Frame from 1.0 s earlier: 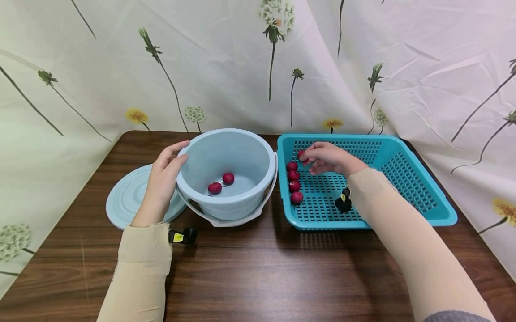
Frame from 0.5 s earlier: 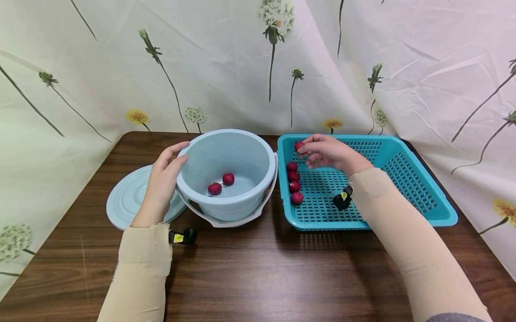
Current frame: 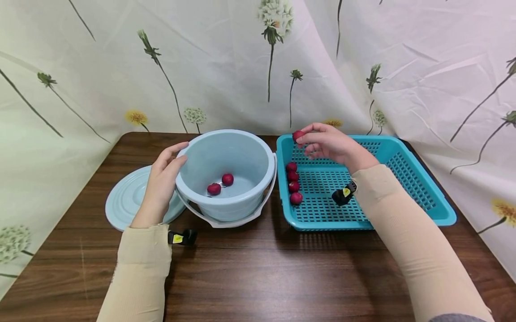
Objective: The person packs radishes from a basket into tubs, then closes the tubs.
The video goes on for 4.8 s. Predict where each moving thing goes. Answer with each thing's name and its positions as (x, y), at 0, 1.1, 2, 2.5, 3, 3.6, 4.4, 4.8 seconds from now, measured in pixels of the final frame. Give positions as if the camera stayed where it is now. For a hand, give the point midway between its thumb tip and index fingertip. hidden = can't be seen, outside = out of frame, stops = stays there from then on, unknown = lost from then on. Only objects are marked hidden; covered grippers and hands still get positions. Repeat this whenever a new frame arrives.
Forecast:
red radish: (298, 137) (257, 143) (240, 156) (239, 160) hidden hidden hidden hidden
right hand: (289, 137) (249, 142) (231, 155) (231, 158) (234, 157) (258, 148) (275, 144) (278, 152)

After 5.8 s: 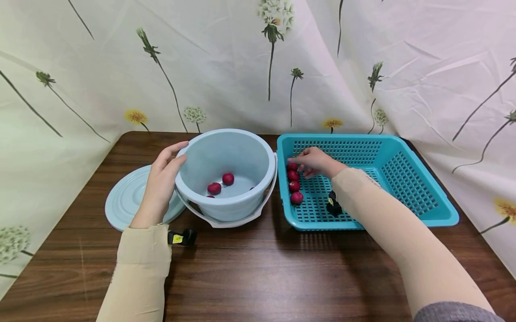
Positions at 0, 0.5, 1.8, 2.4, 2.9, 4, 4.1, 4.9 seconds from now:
red radish: (292, 166) (292, 167) (294, 165) (293, 158) (292, 149) (281, 138) (279, 138) (259, 144)
right hand: (281, 161) (286, 165) (284, 167) (283, 158) (281, 149) (271, 138) (269, 138) (251, 144)

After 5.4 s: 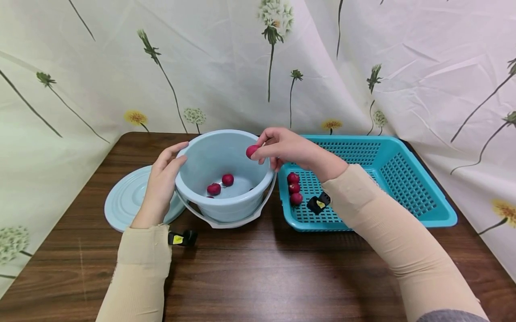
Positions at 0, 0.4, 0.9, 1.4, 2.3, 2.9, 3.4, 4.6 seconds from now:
red radish: (252, 152) (252, 156) (253, 158) (232, 195) (232, 195) (232, 195) (232, 195) hidden
right hand: (245, 153) (245, 156) (245, 159) (246, 162) (272, 138) (281, 147) (279, 162) (281, 174)

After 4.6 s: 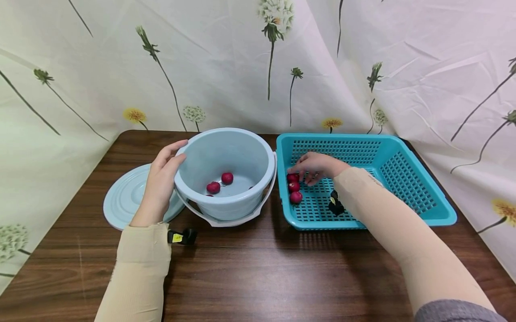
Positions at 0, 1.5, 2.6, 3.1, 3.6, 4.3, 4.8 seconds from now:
red radish: (293, 177) (293, 165) (289, 139) (278, 130) (260, 131) (226, 147) (210, 162)
right hand: (281, 173) (280, 160) (277, 134) (267, 125) (248, 127) (215, 142) (198, 157)

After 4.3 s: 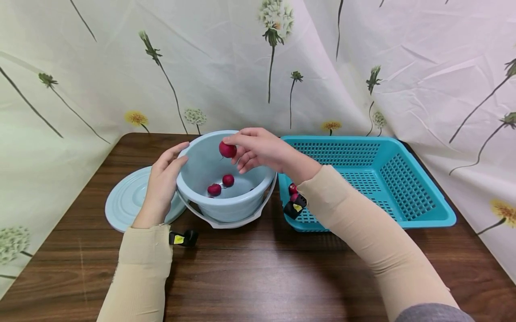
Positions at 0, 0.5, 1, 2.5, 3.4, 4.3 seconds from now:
red radish: (227, 149) (212, 164) (211, 178) hidden (212, 196) (212, 196)
right hand: (216, 145) (200, 159) (199, 174) (200, 160) (239, 141) (276, 145)

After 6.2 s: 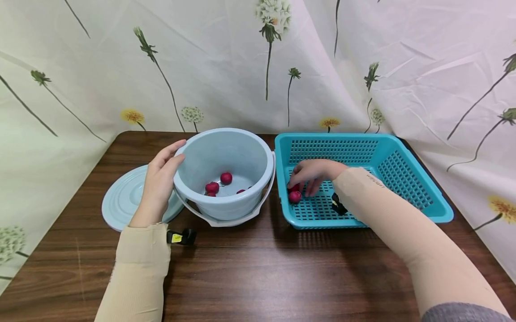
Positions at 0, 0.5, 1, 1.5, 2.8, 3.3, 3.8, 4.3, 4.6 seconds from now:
red radish: (295, 186) (294, 184) (293, 173) (290, 151) (240, 147) (216, 161) (205, 172) (209, 165) (210, 171)
right hand: (279, 185) (278, 182) (279, 170) (278, 149) (227, 144) (203, 158) (193, 169) (195, 164) (196, 170)

